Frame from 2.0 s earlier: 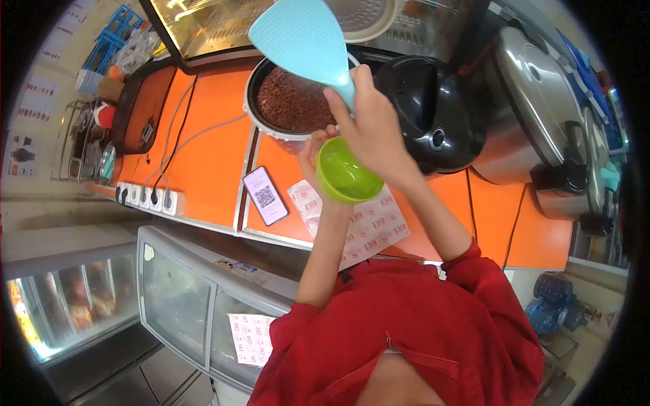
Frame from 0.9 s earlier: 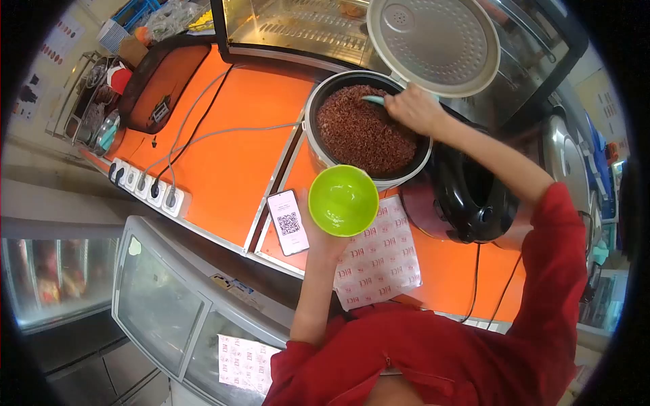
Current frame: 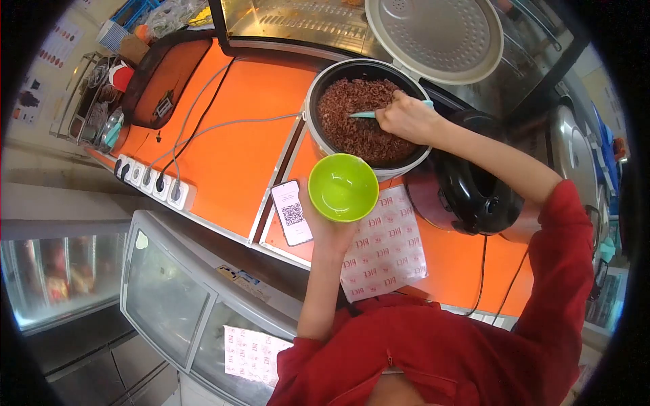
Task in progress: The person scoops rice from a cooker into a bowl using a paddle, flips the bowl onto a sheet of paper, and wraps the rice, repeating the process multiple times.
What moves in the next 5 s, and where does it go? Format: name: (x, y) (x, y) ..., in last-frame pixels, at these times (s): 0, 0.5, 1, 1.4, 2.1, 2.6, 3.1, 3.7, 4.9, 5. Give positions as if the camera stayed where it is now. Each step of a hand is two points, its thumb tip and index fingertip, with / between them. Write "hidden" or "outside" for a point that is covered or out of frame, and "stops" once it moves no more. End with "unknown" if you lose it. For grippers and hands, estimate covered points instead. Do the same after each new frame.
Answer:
light blue rice paddle: (368, 115) (344, 86) (326, 97) (386, 99) (377, 105) (399, 134) (397, 124) (401, 93) (429, 91) (415, 125)
small green bowl: (343, 188) (355, 190) (354, 192) (357, 192) (356, 193) (342, 185) (328, 174) (351, 121) (351, 109) (317, 139)
left hand: (319, 181)/(335, 165) (356, 182)/(336, 165) (344, 183)/(342, 166) (349, 186)/(344, 167) (354, 190)/(337, 165) (303, 169)/(334, 156) (288, 166)/(315, 148) (327, 102)/(328, 94) (312, 94)/(340, 85) (279, 128)/(311, 113)
right hand: (393, 114)/(395, 112) (367, 80)/(368, 77) (346, 78)/(351, 76) (407, 101)/(412, 92) (400, 102)/(409, 100) (413, 133)/(414, 132) (408, 122)/(411, 123) (412, 88)/(417, 99) (454, 98)/(454, 94) (434, 112)/(441, 109)

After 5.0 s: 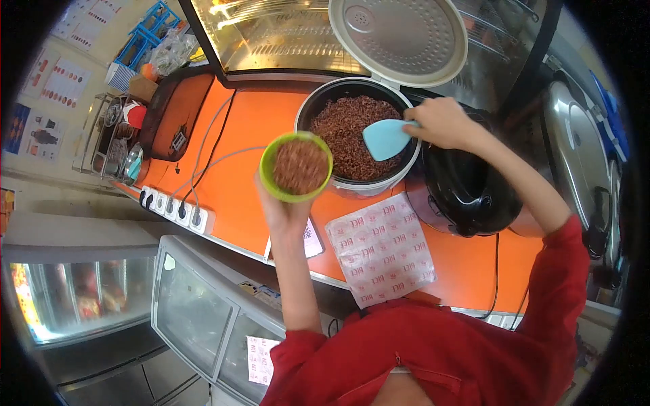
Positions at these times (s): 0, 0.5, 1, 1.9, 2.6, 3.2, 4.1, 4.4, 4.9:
light blue rice paddle: (390, 137) (353, 146) (362, 120) (369, 117) (389, 117) (334, 120) (375, 95) (363, 116) (359, 118)
small green bowl: (296, 166) (307, 194) (296, 171) (350, 133) (330, 125) (295, 194) (324, 141) (345, 127) (346, 132)
left hand: (261, 162)/(289, 144) (310, 189)/(311, 170) (268, 167)/(286, 151) (316, 118)/(341, 106) (295, 120)/(318, 107) (272, 182)/(297, 166) (287, 136)/(307, 123) (317, 115)/(331, 114) (318, 113)/(342, 102)
right hand: (406, 121)/(415, 116) (353, 145)/(366, 135) (366, 116)/(380, 116) (404, 126)/(388, 109) (418, 135)/(405, 121) (350, 118)/(349, 107) (392, 97)/(389, 85) (386, 140)/(370, 124) (390, 130)/(389, 127)

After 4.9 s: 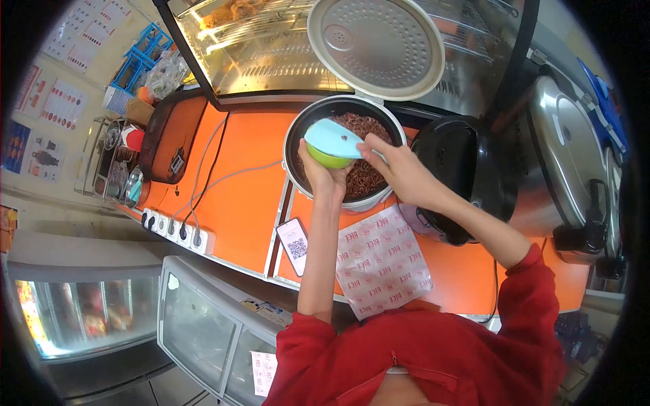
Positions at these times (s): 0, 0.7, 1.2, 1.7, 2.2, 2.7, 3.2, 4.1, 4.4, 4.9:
light blue rice paddle: (338, 140) (356, 134) (326, 120) (337, 147) (355, 128) hidden hidden (365, 162) stops
small green bowl: (329, 153) (316, 146) (344, 151) (331, 159) (317, 147) (390, 280) (370, 263) (411, 266) (461, 258) (465, 258)
white wrapping paper with red RICE print: (381, 262) (381, 262) (381, 262) (381, 262) (381, 262) (381, 262) (381, 262) (381, 262) (383, 265) (369, 270)
left hand: (300, 137)/(324, 123) (289, 141)/(310, 126) (313, 133)/(335, 122) (301, 142)/(327, 128) (282, 144)/(306, 127) (357, 277)/(353, 264) (364, 291)/(346, 246) (353, 258)/(349, 240) (345, 243)/(342, 236) (331, 248)/(330, 244)
right hand: (368, 149)/(368, 146) (384, 147)/(386, 148) (365, 126)/(359, 115) (367, 157)/(367, 155) (357, 114)/(363, 110) (399, 274)/(376, 273) (369, 280)/(364, 260) (405, 281)/(417, 259) (448, 266)/(461, 248) (388, 264)/(382, 252)

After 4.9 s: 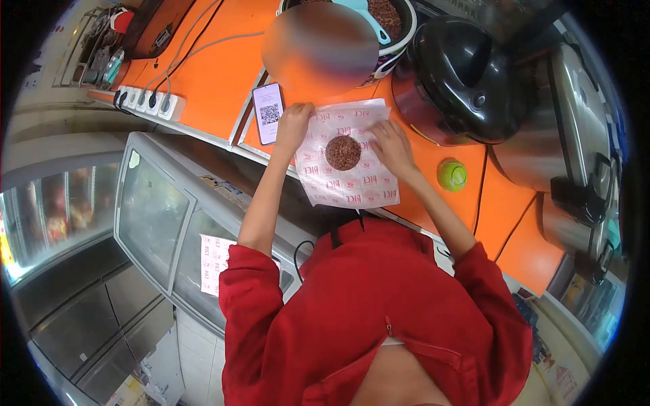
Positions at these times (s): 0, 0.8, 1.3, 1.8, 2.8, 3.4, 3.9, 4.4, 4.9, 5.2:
light blue rice paddle: (361, 10) (361, 10) (361, 10) (361, 10) (361, 10) (361, 10) (361, 10) (361, 10) outside outside
small green bowl: (452, 175) (452, 175) (452, 175) (452, 175) (452, 175) (452, 175) (452, 175) (438, 171) (311, 126) (289, 104)
white wrapping paper with red RICE print: (345, 155) (345, 169) (345, 177) (347, 154) (344, 147) (394, 203) (496, 208) stops
left hand: (310, 113)/(309, 108) (332, 161)/(334, 141) (345, 186)/(342, 164) (321, 148)/(327, 133) (324, 149)/(328, 134) (390, 211)/(418, 159) (377, 180)/(369, 142) (386, 171)/(384, 138) (275, 127)/(310, 105) (251, 93)/(280, 74)
right hand: (371, 143)/(366, 127) (359, 203)/(348, 183) (368, 191)/(371, 187) (371, 142)/(367, 132) (366, 150)/(365, 141) (398, 219)/(387, 178) (510, 197)/(507, 202) (430, 185)/(453, 161) (362, 10)/(371, 4) outside

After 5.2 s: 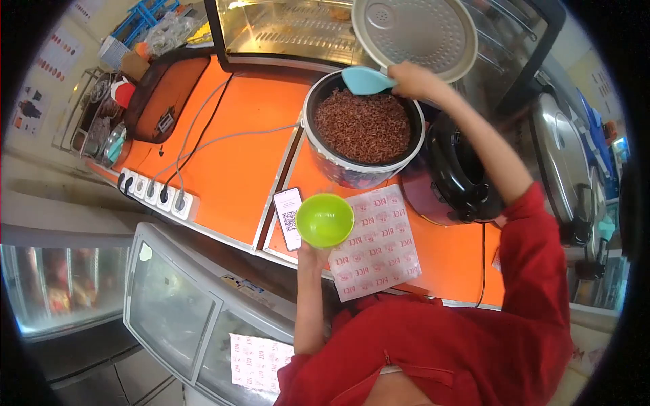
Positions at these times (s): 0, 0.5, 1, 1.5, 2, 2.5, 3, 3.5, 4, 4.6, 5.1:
light blue rice paddle: (370, 81) (376, 125) (361, 102) (362, 114) (370, 117) (366, 114) (386, 102) (393, 80) (411, 84) (416, 98) (381, 99)
small green bowl: (325, 220) (348, 195) (335, 191) (338, 189) (335, 183) (334, 184) (316, 143) (373, 105) (362, 95) (363, 104) (363, 109)
left hand: (300, 220)/(318, 194) (330, 198)/(322, 165) (321, 197)/(320, 167) (324, 189)/(322, 172) (309, 184)/(322, 164) (314, 185)/(323, 165) (343, 149)/(304, 126) (400, 113)/(361, 88) (394, 104)/(353, 79) (397, 116)/(351, 87) (396, 113)/(348, 90)
right hand: (393, 90)/(395, 82) (382, 106)/(395, 108) (362, 87)/(376, 86) (358, 103)/(374, 104) (361, 106)/(376, 106) (358, 100)/(372, 102) (382, 84)/(390, 91) (404, 83)/(413, 84) (446, 91)/(435, 79) (449, 96)/(441, 89) (417, 111)/(406, 100)

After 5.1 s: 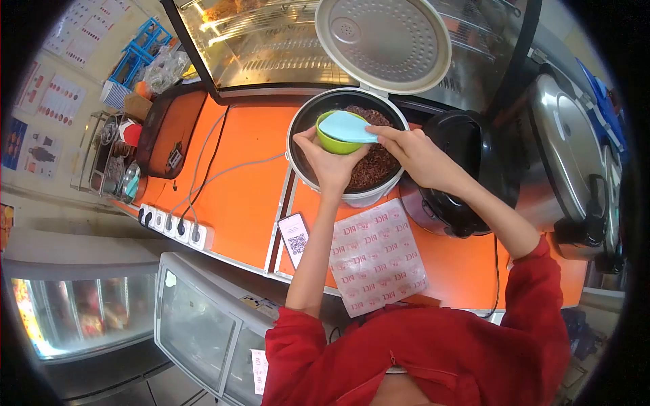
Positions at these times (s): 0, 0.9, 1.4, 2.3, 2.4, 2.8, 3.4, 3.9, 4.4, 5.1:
light blue rice paddle: (349, 128) (359, 158) (365, 138) (358, 123) (354, 127) (342, 114) (343, 123) (341, 122) (365, 140) (365, 140)
small green bowl: (340, 136) (309, 219) (290, 191) (345, 136) (340, 136) (346, 132) (332, 132) (325, 137) (366, 238) (372, 269)
left hand: (368, 138)/(317, 123) (316, 247)/(305, 193) (312, 210)/(277, 177) (371, 143)/(329, 119) (369, 144)/(329, 118) (368, 145)/(331, 120) (358, 139)/(313, 119) (350, 144)/(306, 124) (385, 265)/(344, 218) (367, 299)/(355, 257)
right hand: (384, 136)/(375, 124) (359, 153)/(375, 140) (364, 128)/(390, 127) (399, 126)/(388, 112) (393, 137)/(380, 124) (378, 113)/(368, 108) (382, 129)/(369, 120) (377, 123)/(366, 116) (381, 210)/(353, 218) (371, 280)/(362, 264)

